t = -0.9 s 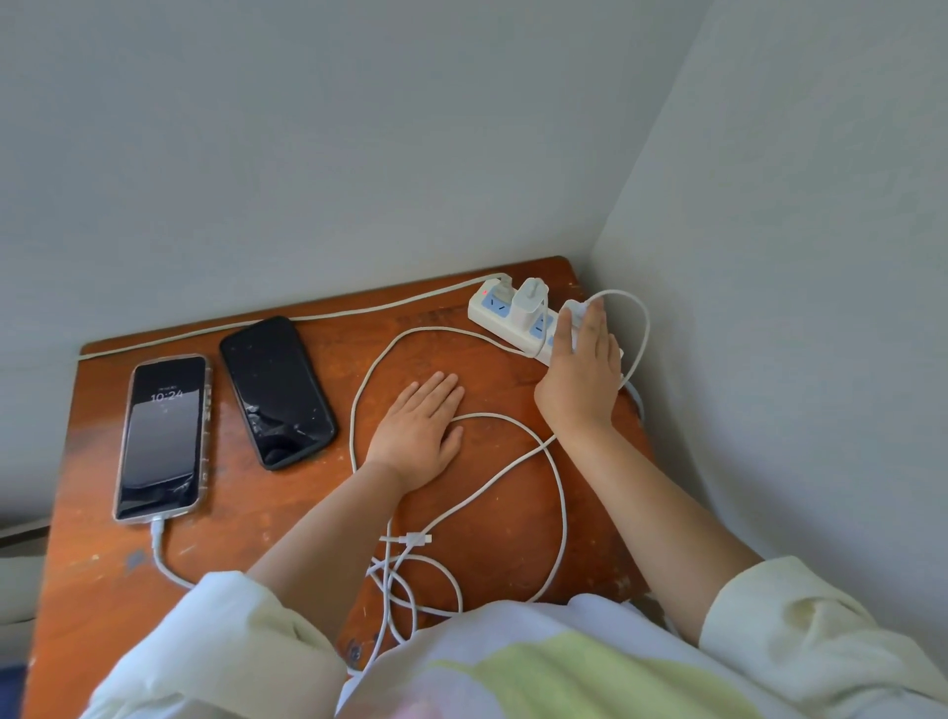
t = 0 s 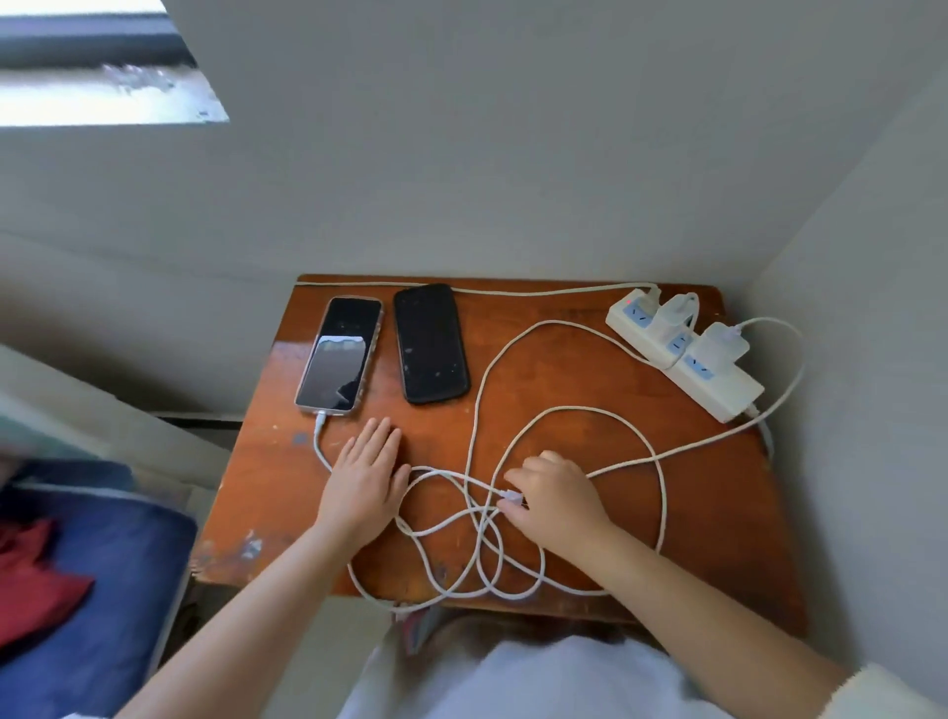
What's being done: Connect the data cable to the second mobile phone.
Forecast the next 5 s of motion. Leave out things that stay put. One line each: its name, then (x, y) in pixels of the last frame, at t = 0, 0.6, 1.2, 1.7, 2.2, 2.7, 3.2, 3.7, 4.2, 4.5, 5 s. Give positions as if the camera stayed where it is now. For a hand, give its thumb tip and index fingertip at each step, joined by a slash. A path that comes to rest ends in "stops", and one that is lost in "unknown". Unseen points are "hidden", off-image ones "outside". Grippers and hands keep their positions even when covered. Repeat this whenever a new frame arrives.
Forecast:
white data cable: (511, 511) (495, 489) (481, 522) (486, 513) (532, 485) (532, 473) stops
left hand: (409, 458)/(397, 418) (385, 469)/(393, 443) (370, 465)/(374, 461) (390, 440)/(402, 416) (390, 456)/(402, 392) (388, 393)/(407, 350) (404, 383)/(475, 351) (407, 397)/(474, 353) (408, 372)/(464, 306) (418, 373)/(473, 308) (422, 382)/(479, 322)
right hand: (491, 487)/(497, 469) (474, 389)/(473, 369) (420, 457)/(402, 435) (404, 562)/(400, 574) (483, 456)/(485, 444) (455, 405)/(478, 397) (470, 395)/(484, 376) (475, 393)/(486, 383) (489, 363)/(495, 359) (462, 385)/(467, 370) (467, 372)/(475, 361)

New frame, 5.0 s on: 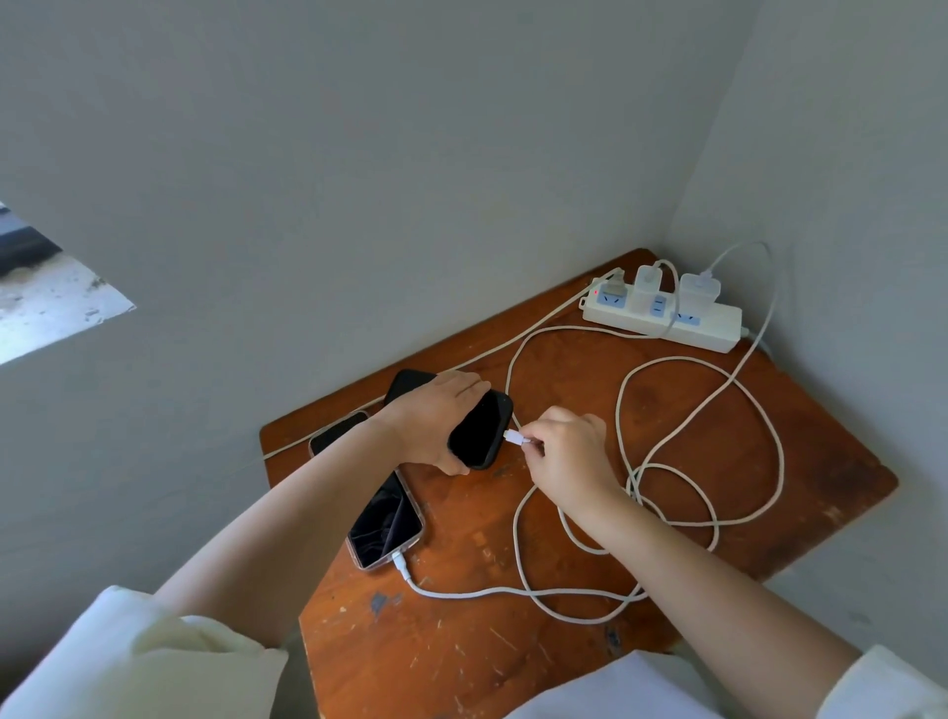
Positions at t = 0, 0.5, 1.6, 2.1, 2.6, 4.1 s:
black smartphone: (450, 418) (454, 425) (465, 445) (461, 462) (451, 462) (443, 440)
left hand: (473, 464)/(491, 377) (481, 471)/(494, 380) (496, 491)/(513, 401) (495, 510)/(514, 423) (468, 514)/(508, 433) (489, 537)/(478, 492)
right hand: (520, 430)/(516, 415) (522, 430)/(516, 412) (545, 492)/(542, 475) (547, 517)/(542, 499) (531, 534)/(525, 520) (536, 492)/(536, 451)

